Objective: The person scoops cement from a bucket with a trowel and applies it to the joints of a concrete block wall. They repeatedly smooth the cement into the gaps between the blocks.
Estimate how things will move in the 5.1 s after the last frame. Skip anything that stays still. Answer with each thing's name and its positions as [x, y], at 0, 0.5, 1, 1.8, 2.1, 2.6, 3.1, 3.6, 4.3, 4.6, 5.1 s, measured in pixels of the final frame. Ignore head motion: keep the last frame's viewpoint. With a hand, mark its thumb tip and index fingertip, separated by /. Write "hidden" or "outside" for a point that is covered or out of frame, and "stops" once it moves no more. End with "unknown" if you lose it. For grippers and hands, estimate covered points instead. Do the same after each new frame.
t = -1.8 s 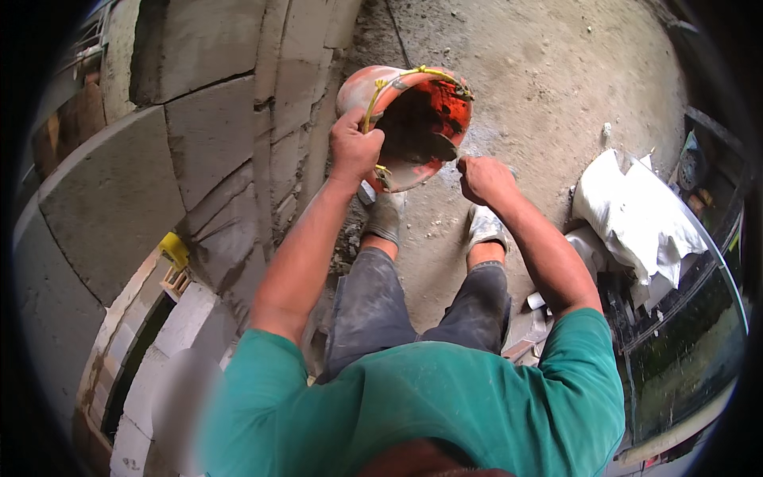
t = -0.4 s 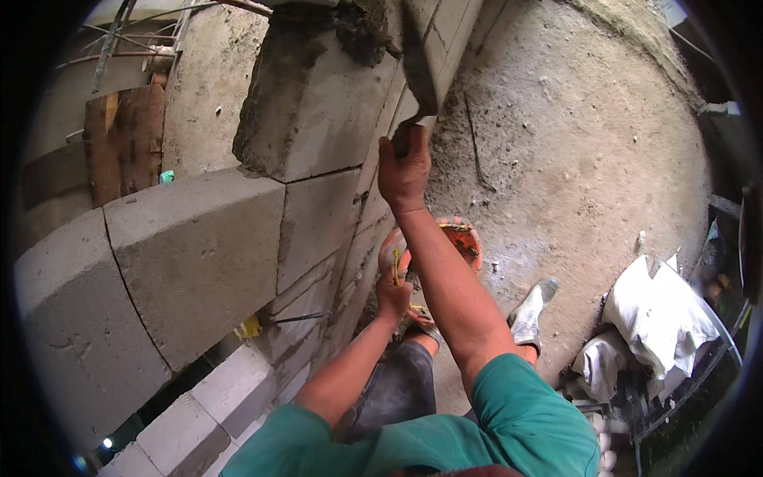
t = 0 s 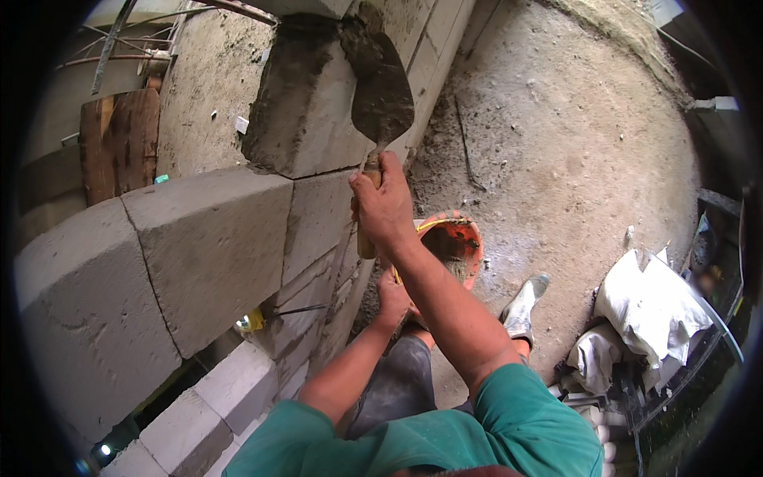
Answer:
orange bucket with yellow handle: [444, 253] [458, 255] [440, 265] [454, 252] [436, 253] [456, 243] [475, 251] [438, 233] [415, 266] [441, 245] [451, 250]
metal trowel with wooden handle: [383, 110] [407, 122] [442, 65] [382, 94] [447, 177] [494, 244] [480, 287] [529, 194] [440, 101] [383, 112] [377, 90]
left hand: [417, 272]/[411, 267] [418, 277]/[417, 270] [413, 285]/[414, 275] [415, 279]/[416, 264] [411, 274]/[408, 270] [425, 254]/[426, 245] [436, 246]/[438, 241] [407, 253]/[402, 243] [392, 284]/[391, 264] [403, 274]/[392, 251] [412, 278]/[411, 266]
right hand: [355, 175]/[368, 172] [399, 211]/[402, 197] [421, 149]/[435, 142] [365, 167]/[373, 161] [449, 259]/[457, 240] [509, 269]/[511, 268] [511, 309]/[517, 311] [502, 265]/[509, 252] [398, 164]/[410, 156] [360, 179]/[369, 179] [353, 164]/[359, 164]

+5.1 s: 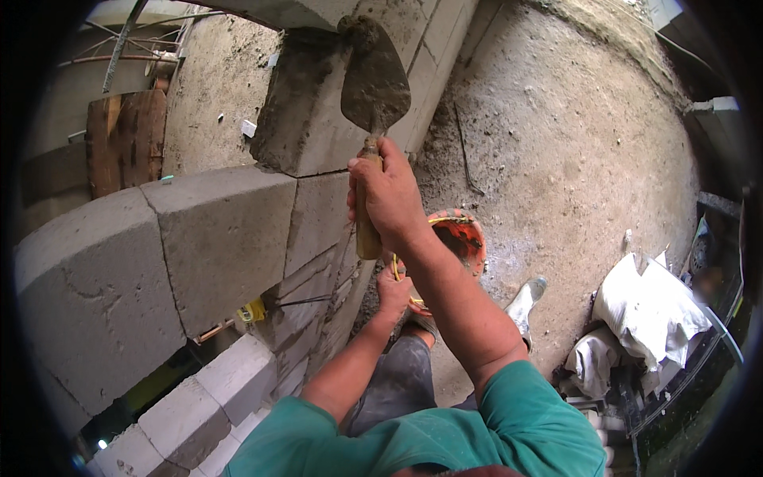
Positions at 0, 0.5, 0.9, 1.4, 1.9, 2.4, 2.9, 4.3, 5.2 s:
orange bucket with yellow handle: [448, 250] [451, 263] [437, 271] [430, 270] [447, 264] [445, 254] [476, 265] [429, 265] [443, 254]
metal trowel with wooden handle: [376, 98] [427, 134] [496, 154] [418, 132] [372, 119] [486, 261] [491, 277] [419, 123] [384, 125]
left hand: [410, 276]/[410, 265] [410, 286]/[409, 281] [404, 288]/[402, 285] [400, 292]/[401, 276] [412, 287]/[413, 277] [409, 266]/[407, 261] [440, 266]/[439, 264] [395, 285]/[392, 267] [404, 282]/[402, 264]
right hand: [354, 164]/[359, 164] [399, 211]/[406, 200] [430, 180]/[438, 179] [393, 173]/[398, 174] [363, 190]/[365, 184] [509, 307]/[512, 298] [513, 298]/[512, 297] [405, 165]/[417, 155] [371, 195]/[376, 182]

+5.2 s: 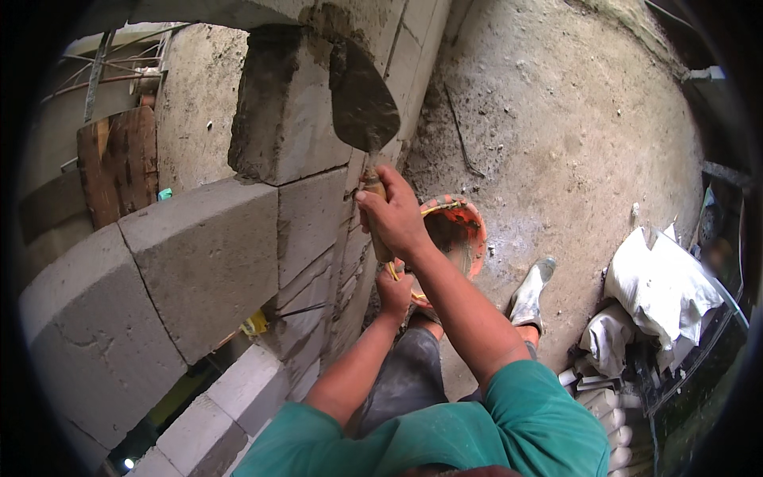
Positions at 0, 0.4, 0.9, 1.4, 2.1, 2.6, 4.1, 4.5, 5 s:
orange bucket with yellow handle: [446, 243] [429, 266] [440, 259] [445, 252] [453, 250] [432, 268] [443, 256] stops
metal trowel with wooden handle: [366, 117] [563, 155] [423, 118] [383, 108] [364, 111] [526, 150] [325, 134] [294, 127] [352, 133]
left hand: [407, 276]/[404, 258] [412, 289]/[412, 281] [407, 286]/[403, 264] [412, 279]/[409, 266] [415, 284]/[411, 271] [411, 292]/[408, 271] [415, 279]/[411, 272] [420, 277]/[413, 266] [412, 286]/[411, 270]
right hand: [360, 193]/[365, 178] [462, 151]/[479, 151] [405, 171]/[403, 167] [361, 156]/[370, 152] [364, 195]/[375, 180] [437, 179]/[454, 172] [336, 197]/[337, 197] [313, 192]/[313, 192] [364, 178]/[362, 181]

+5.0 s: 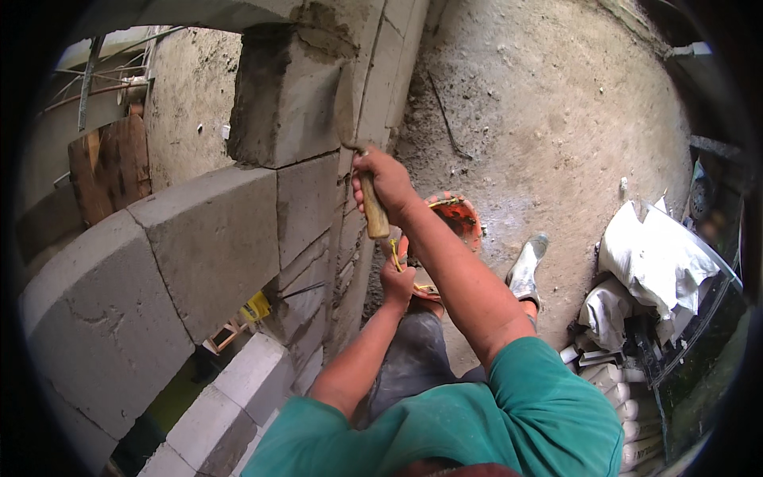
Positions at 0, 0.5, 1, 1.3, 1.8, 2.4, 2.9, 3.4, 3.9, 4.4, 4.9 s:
orange bucket with yellow handle: [441, 236] [425, 265] [486, 302] [527, 340] [518, 346] [484, 350] [415, 290] [458, 247] [436, 250] stops
metal trowel with wooden handle: [346, 117] [405, 180] [526, 252] [555, 270] [544, 303] [497, 336] [469, 277] [468, 216] [522, 219] [392, 183] [351, 189]
left hand: [409, 265]/[407, 250] [412, 274]/[409, 263] [441, 292]/[440, 284] [474, 321]/[472, 316] [474, 332]/[472, 330] [432, 337]/[428, 324] [395, 293]/[384, 286] [445, 256]/[440, 248] [409, 274]/[391, 267] [428, 367]/[414, 350] [428, 363]/[419, 347]
right hand: [358, 158]/[357, 161] [431, 240]/[434, 225] [558, 288]/[556, 277] [571, 302]/[568, 294] [577, 323]/[571, 315] [547, 353]/[543, 345] [488, 326]/[492, 316] [463, 270]/[464, 258] [467, 254]/[476, 246] [379, 229]/[388, 221] [345, 241]/[351, 232]

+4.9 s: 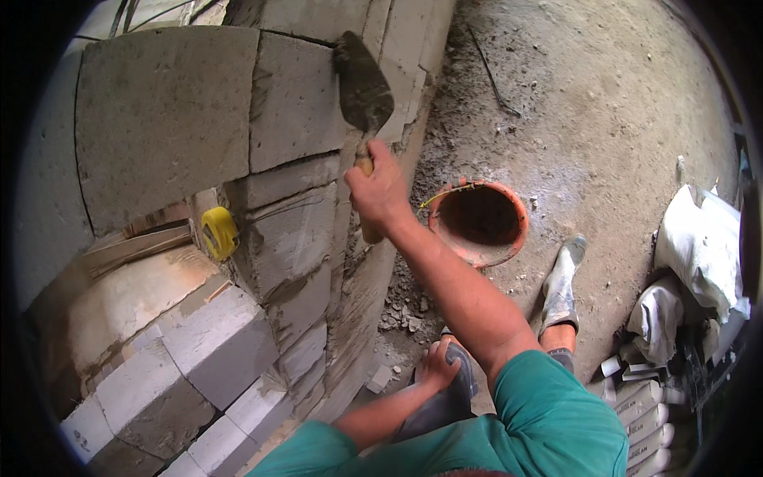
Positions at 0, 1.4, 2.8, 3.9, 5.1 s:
metal trowel with wooden handle: [366, 100] [372, 94] [506, 232] [479, 245] [456, 98]
right hand: [354, 168]/[364, 159] [364, 159]/[376, 150] [521, 275]/[528, 264] [504, 259]/[504, 263] [419, 155]/[431, 150]

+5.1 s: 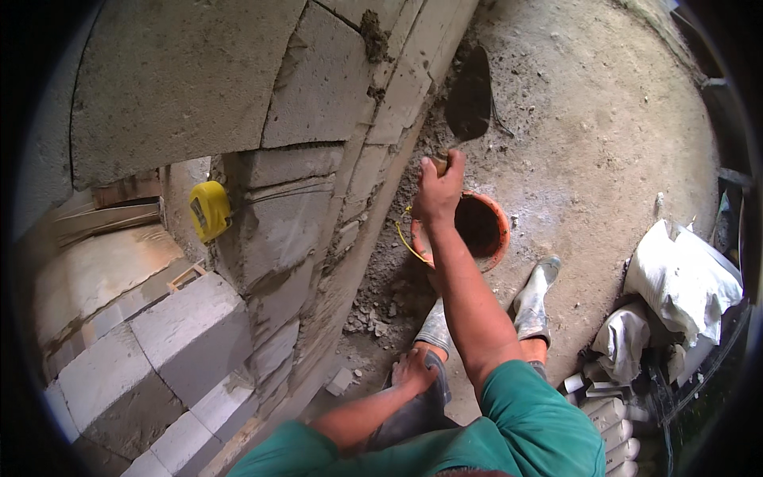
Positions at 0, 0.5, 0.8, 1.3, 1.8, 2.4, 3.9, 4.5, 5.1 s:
metal trowel with wooden handle: [469, 110] [385, 90] [430, 114] [411, 75] [385, 86] [509, 107] [325, 119] [377, 115] [367, 102]
right hand: [422, 159]/[435, 155] [364, 169]/[377, 154] [412, 189]/[413, 176] [418, 133]/[431, 122] [362, 159]/[373, 151] [453, 174]/[461, 163] [344, 198]/[342, 193] [389, 172]/[388, 166] [375, 168]/[377, 168]

